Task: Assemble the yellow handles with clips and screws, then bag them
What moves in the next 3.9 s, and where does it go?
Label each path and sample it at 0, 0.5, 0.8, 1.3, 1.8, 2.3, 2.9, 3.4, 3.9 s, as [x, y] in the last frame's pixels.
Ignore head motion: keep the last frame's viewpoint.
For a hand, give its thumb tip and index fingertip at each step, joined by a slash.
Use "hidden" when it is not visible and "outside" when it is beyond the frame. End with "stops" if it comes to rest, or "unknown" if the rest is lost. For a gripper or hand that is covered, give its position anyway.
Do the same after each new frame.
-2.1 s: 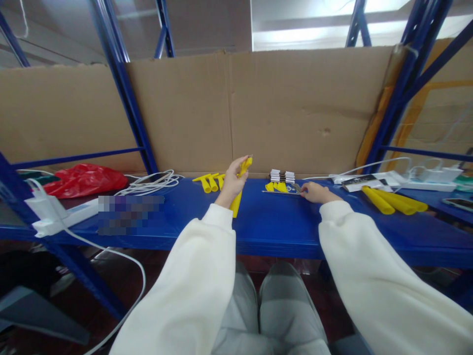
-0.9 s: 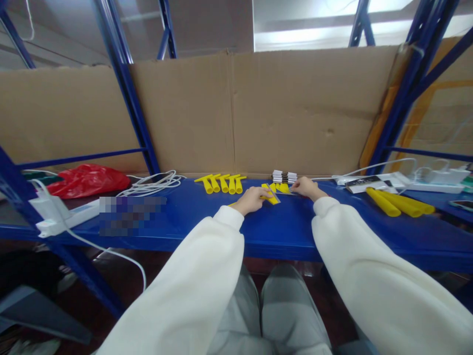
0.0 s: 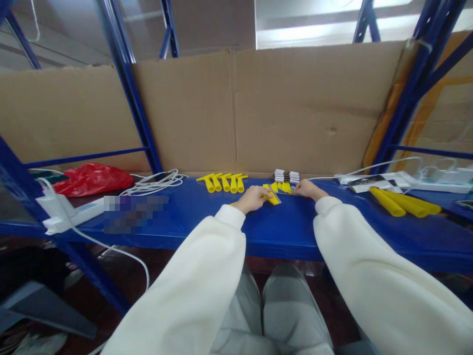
right hand: [290, 193]/[293, 193] [296, 190]/[297, 192] [298, 190]/[298, 192] [276, 190]/[279, 192] [273, 192]/[275, 196] [272, 193]/[273, 196] [271, 193]/[272, 192] [272, 194]/[271, 188] [274, 191]/[273, 182]

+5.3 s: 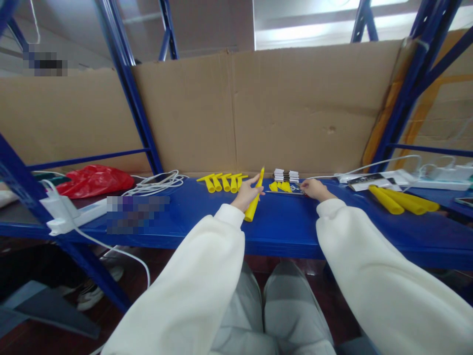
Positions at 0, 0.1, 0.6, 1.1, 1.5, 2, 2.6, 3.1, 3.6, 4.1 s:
left hand: [264, 187]/[260, 173] [265, 190]/[262, 177] [265, 192]/[264, 177] [267, 194]/[266, 177] [267, 194]/[267, 178] [267, 194]/[267, 178] [271, 190]/[270, 178] [272, 195]/[273, 181] stops

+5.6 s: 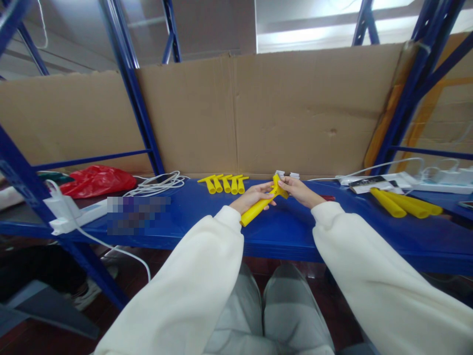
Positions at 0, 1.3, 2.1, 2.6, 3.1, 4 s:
yellow T-shaped plastic handle: [260, 204] [252, 201] stops
left hand: [274, 197]/[279, 181] [258, 191]/[255, 179] stops
right hand: [275, 182]/[278, 185] [301, 194]/[305, 195] [306, 199]/[311, 195] [302, 194]/[308, 189] stops

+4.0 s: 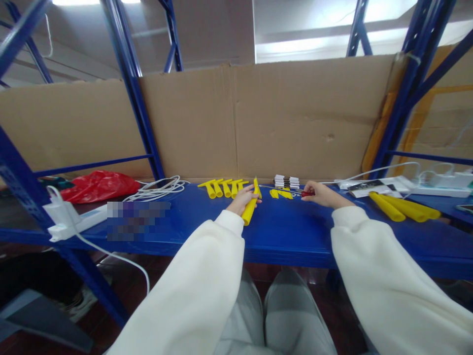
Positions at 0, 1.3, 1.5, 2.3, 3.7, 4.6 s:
right hand: [300, 198]/[306, 193] [295, 203]/[303, 199] [296, 202]/[306, 197] [294, 202]/[303, 201] [292, 200]/[297, 203] [297, 196]/[296, 195]

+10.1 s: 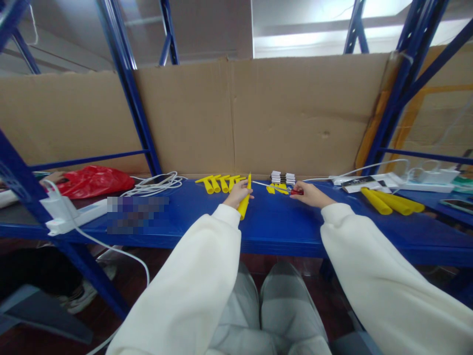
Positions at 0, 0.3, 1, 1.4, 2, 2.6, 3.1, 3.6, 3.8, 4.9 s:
red-handled screwdriver: [292, 191] [292, 191] [296, 191] [300, 195] [307, 197] [298, 196] stops
white and black packaged strip: [290, 175] [290, 175] [290, 175] [290, 175] [290, 175] [290, 175] [290, 175] [290, 175] [283, 174] [285, 167]
left hand: [253, 191]/[250, 179] [252, 191]/[249, 179] [251, 195]/[250, 180] [253, 199]/[254, 184] [248, 191]/[248, 181] [243, 184]/[247, 180] [242, 183]/[247, 178] [246, 180]/[245, 173] [246, 181]/[245, 173] [251, 191]/[249, 190]
right hand: [290, 195]/[293, 192] [289, 194]/[292, 195] [292, 193]/[295, 195] [298, 199]/[300, 200] [305, 199]/[305, 198] [304, 185]/[299, 187] [299, 184]/[299, 178] unknown

